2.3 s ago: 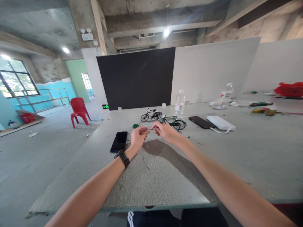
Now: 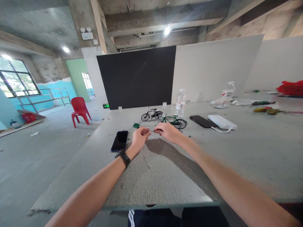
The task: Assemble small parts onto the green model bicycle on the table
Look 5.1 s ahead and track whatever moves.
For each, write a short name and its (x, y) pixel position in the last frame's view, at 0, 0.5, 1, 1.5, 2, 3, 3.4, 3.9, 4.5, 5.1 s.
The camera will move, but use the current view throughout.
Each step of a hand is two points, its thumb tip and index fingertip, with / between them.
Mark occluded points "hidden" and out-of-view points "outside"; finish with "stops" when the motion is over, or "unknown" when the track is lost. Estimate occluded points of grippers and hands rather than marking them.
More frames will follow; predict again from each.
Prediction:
small black screwdriver: (159, 131) (159, 131) (160, 131) (162, 131) (178, 131) (169, 133) (164, 128) stops
small silver handlebar part: (149, 131) (149, 131) (151, 131) (154, 130) (153, 130) (154, 132) (155, 136) stops
left hand: (152, 133)/(149, 132) (151, 133)/(150, 133) (150, 133)/(153, 133) (151, 133)/(154, 133) (154, 135)/(155, 134) (155, 137)/(156, 134) (155, 139)/(157, 137) stops
right hand: (157, 130)/(154, 134) (156, 132)/(154, 135) (156, 133)/(155, 136) (156, 134)/(156, 137) (175, 140)/(176, 138) (162, 138)/(167, 139) (156, 129)/(160, 133) (157, 130)/(160, 133) stops

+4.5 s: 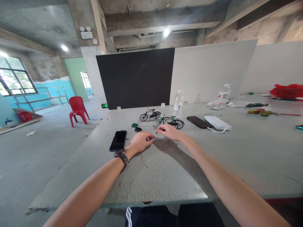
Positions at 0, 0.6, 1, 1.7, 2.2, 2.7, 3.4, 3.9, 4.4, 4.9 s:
left hand: (154, 140)/(156, 138) (154, 140)/(156, 139) (153, 139)/(155, 138) (151, 137)/(153, 135) (152, 137)/(152, 136) (152, 137)/(151, 136) (151, 134)/(149, 132) (151, 134)/(151, 131) (151, 135)/(152, 131) (150, 135)/(151, 135)
right hand: (155, 130)/(158, 134) (155, 132)/(159, 135) (154, 132)/(157, 134) (153, 134)/(152, 130) (152, 135)/(153, 132) (153, 135)/(154, 132) (154, 137)/(156, 133) (175, 134)/(180, 133) (180, 136)/(185, 133) (152, 128)/(155, 129)

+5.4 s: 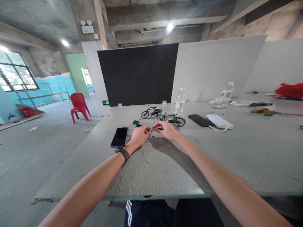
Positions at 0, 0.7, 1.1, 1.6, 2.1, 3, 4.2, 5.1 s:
small silver handlebar part: (151, 131) (151, 130) (151, 130) (150, 130) (150, 131) (151, 129) (157, 123) hidden
left hand: (151, 131)/(151, 131) (149, 131)/(152, 132) (151, 131)/(153, 133) (150, 133)/(149, 124) (149, 133)/(148, 124) (150, 132)/(151, 130) (153, 132)/(153, 134) (153, 134)/(154, 135)
right hand: (152, 129)/(154, 129) (152, 132)/(151, 130) (153, 131)/(152, 130) (152, 133)/(148, 131) (153, 134)/(147, 131) (153, 130)/(150, 129) (158, 120)/(157, 122) (178, 118)/(189, 119)

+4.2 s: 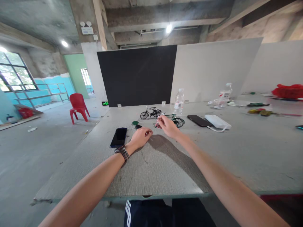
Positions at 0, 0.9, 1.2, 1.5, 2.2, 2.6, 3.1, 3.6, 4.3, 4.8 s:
green model bicycle: (174, 121) (174, 121) (171, 121) (172, 121) (163, 124) (157, 128) (157, 129) (157, 129) (155, 129) (150, 130)
small silver handlebar part: (157, 123) hidden hidden hidden hidden hidden hidden hidden (150, 120) (149, 123)
left hand: (152, 133)/(152, 134) (152, 135)/(153, 135) (152, 135)/(153, 135) (152, 135)/(153, 135) (150, 130)/(146, 123) (148, 130)/(145, 122) (149, 129)/(146, 126) (149, 129)/(146, 126) (149, 130)/(147, 126) (150, 131)/(148, 128)
right hand: (158, 121)/(157, 122) (177, 119)/(187, 119) (176, 121)/(184, 122) (175, 121)/(184, 121) (169, 122)/(176, 120) (163, 126)/(170, 123) (162, 129)/(167, 125) (165, 119)/(169, 123) (151, 117)/(151, 118) (150, 119)/(149, 119)

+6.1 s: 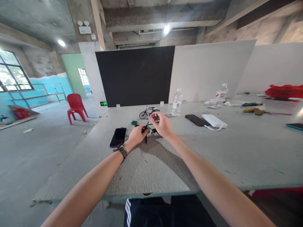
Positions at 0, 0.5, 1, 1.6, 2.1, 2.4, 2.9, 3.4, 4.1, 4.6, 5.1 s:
right hand: (150, 118)/(150, 117) (150, 118)/(149, 119) (150, 117)/(149, 117) (149, 120)/(147, 120) (148, 122)/(148, 121) (149, 123)/(149, 122) (149, 125)/(149, 122) (153, 123)/(149, 122) (150, 125)/(148, 122) stops

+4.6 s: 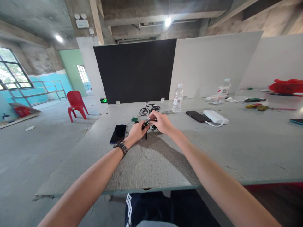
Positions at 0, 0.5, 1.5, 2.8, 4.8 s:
green model bicycle: (151, 126) (151, 126) (151, 126) (151, 126) (158, 126)
left hand: (149, 126)/(147, 126) (149, 126)/(147, 125) (149, 126)/(146, 126) (149, 124)/(147, 123) (150, 127)/(147, 120)
right hand: (151, 121)/(149, 119) (150, 121)/(148, 119) (151, 120)/(147, 118) (150, 115)/(147, 114) (127, 117)/(126, 112)

